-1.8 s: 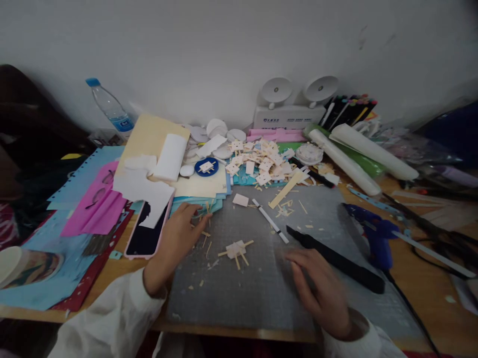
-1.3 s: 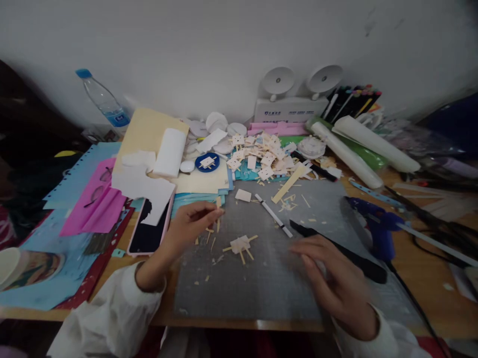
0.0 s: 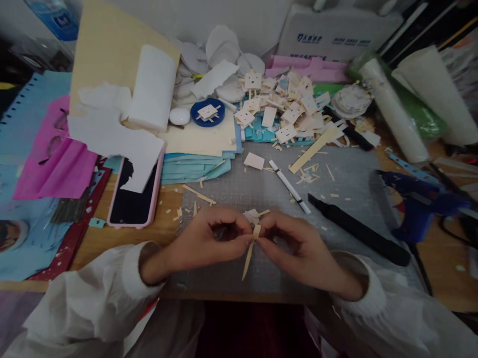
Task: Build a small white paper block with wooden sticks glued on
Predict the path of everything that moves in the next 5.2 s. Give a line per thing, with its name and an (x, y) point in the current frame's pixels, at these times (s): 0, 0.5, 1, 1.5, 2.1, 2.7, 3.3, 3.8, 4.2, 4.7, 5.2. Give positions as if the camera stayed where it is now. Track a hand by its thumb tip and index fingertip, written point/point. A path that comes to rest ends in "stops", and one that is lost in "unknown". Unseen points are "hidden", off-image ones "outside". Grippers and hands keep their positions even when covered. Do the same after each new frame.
thin pointed wooden stick: (250, 253) (258, 260) (259, 273) (257, 271) (253, 278) (251, 270) (249, 252) (212, 197) (213, 196) (237, 223) (238, 234)
left hand: (254, 237)/(246, 245) (252, 245)/(247, 255) (259, 252)/(250, 262) (262, 249)/(253, 263) (263, 254)/(255, 267) (262, 243)/(251, 256) (253, 228)/(243, 233) (221, 190)/(213, 203) (224, 192)/(214, 201) (236, 209)/(228, 212) (239, 217)/(238, 225)
right hand: (258, 240)/(258, 246) (260, 246)/(263, 255) (265, 252)/(266, 262) (267, 252)/(271, 261) (268, 254)/(276, 267) (283, 201)/(285, 210) (281, 189)/(281, 197) (265, 205)/(251, 203) (256, 204)/(254, 206) (255, 219)/(255, 215) (253, 241)/(251, 245)

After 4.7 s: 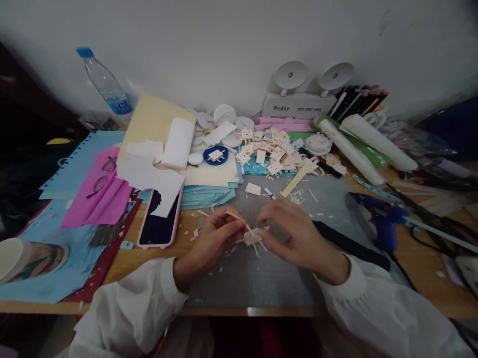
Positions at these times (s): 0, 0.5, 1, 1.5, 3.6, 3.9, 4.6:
thin pointed wooden stick: (247, 228) (249, 232) (248, 229) (255, 229) (241, 216) (242, 225) (247, 232)
blue hot glue gun: (381, 216) (381, 216) (381, 216) (381, 216) (384, 213) (394, 201) (320, 205)
left hand: (245, 221)/(239, 225) (248, 225)/(247, 232) (247, 223)/(242, 227) (247, 223)/(251, 227) (249, 221)/(251, 216) (249, 219)/(254, 220) (254, 222)/(245, 227)
right hand: (259, 228)/(258, 225) (259, 246)/(258, 249) (279, 224)/(281, 229) (267, 236)/(265, 231) (369, 227)/(390, 233) (381, 214)/(395, 216) (300, 212)/(308, 218)

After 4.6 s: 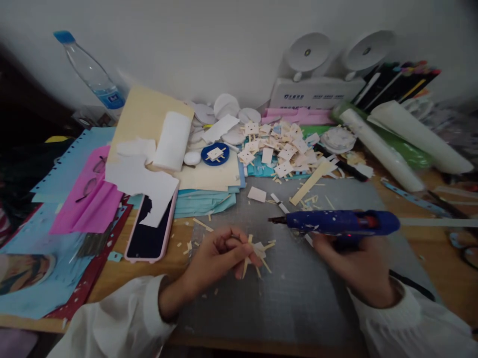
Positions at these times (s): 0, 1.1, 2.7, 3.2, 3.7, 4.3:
thin pointed wooden stick: (247, 256) (251, 244) (250, 242) (248, 246) (241, 243) (258, 256)
blue hot glue gun: (344, 226) (332, 244) (360, 244) (396, 240) (426, 236) (426, 236)
left hand: (256, 244)/(245, 247) (253, 243)/(252, 246) (253, 243)/(247, 246) (253, 251)/(244, 252) (250, 247)/(242, 252) (256, 251)/(250, 263)
right hand: (315, 230)/(325, 237) (305, 240)/(315, 233) (322, 235)/(340, 232) unknown

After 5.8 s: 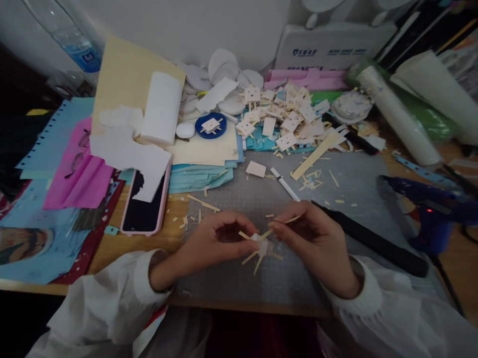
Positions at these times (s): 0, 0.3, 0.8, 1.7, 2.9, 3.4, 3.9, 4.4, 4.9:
thin pointed wooden stick: (281, 226) (280, 228) (281, 234) (282, 235) (249, 225) (248, 215) (248, 215) (250, 225) (254, 220)
small white paper block with wooden sticks: (261, 245) (261, 248) (259, 250) (260, 251) (250, 243) (251, 236) (251, 236) (245, 239) (249, 242)
left hand: (260, 247)/(255, 238) (259, 245)/(256, 238) (259, 245)/(256, 242) (259, 244)/(255, 241) (248, 223)/(248, 223) (234, 206)/(233, 207) (227, 205)/(228, 207) (230, 209)/(232, 208) (247, 224)/(248, 230)
right hand: (270, 226)/(280, 225) (269, 227)/(279, 227) (264, 236)/(275, 237) (266, 237)/(276, 236) (253, 244)/(256, 230) unknown

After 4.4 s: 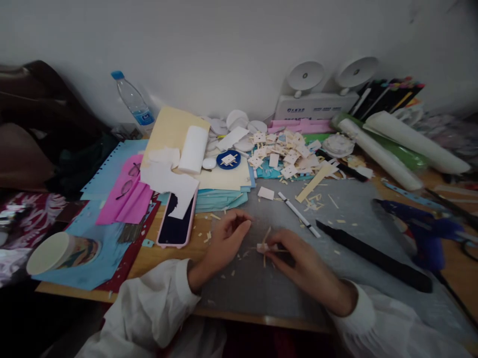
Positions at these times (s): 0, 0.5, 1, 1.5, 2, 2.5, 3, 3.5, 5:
thin pointed wooden stick: (267, 236) (270, 230) (272, 233) (272, 235) (272, 237) (279, 234) (274, 237) (271, 241) (277, 237)
small white paper block with wooden sticks: (263, 248) (267, 247) (275, 253) (261, 262) (259, 249) (265, 246) (262, 244) (251, 242) (263, 243)
left hand: (251, 221)/(252, 221) (265, 232)/(265, 239) (271, 246)/(269, 235) (270, 244)/(267, 258) (269, 239)/(269, 243) (274, 254)/(270, 233) (271, 251)/(267, 233) (271, 246)/(268, 247) (272, 245)/(268, 242)
right hand: (267, 251)/(268, 248) (270, 253)/(274, 247) (281, 247)/(285, 247) (267, 240)/(268, 236) (279, 231)/(282, 237) (290, 223)/(293, 230) (281, 235)/(284, 238) (273, 241)/(277, 246) (283, 236)/(290, 242)

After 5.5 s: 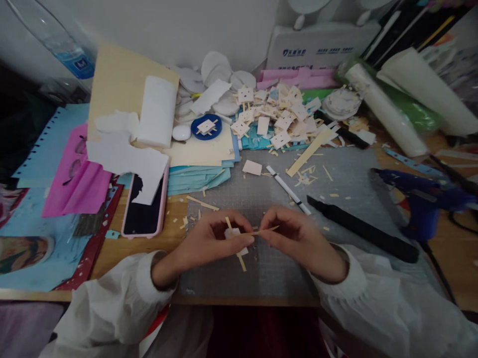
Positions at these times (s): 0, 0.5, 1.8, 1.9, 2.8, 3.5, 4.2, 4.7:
small white paper block with wooden sticks: (236, 241) (232, 243) (240, 233) (243, 233) (253, 227) (252, 230) (255, 226) (255, 235)
left hand: (256, 240)/(252, 238) (254, 242)/(252, 244) (245, 217)/(246, 217) (245, 217)/(247, 217) (254, 231)/(249, 230) (255, 238)/(252, 232) (255, 236)/(248, 228) (249, 228)/(247, 227)
right hand: (258, 232)/(265, 235) (258, 240)/(259, 243) (264, 226)/(258, 214) (250, 247)/(250, 230) (265, 234)/(269, 226) (269, 227)/(263, 226) (260, 232)/(251, 220) (258, 238)/(250, 229)

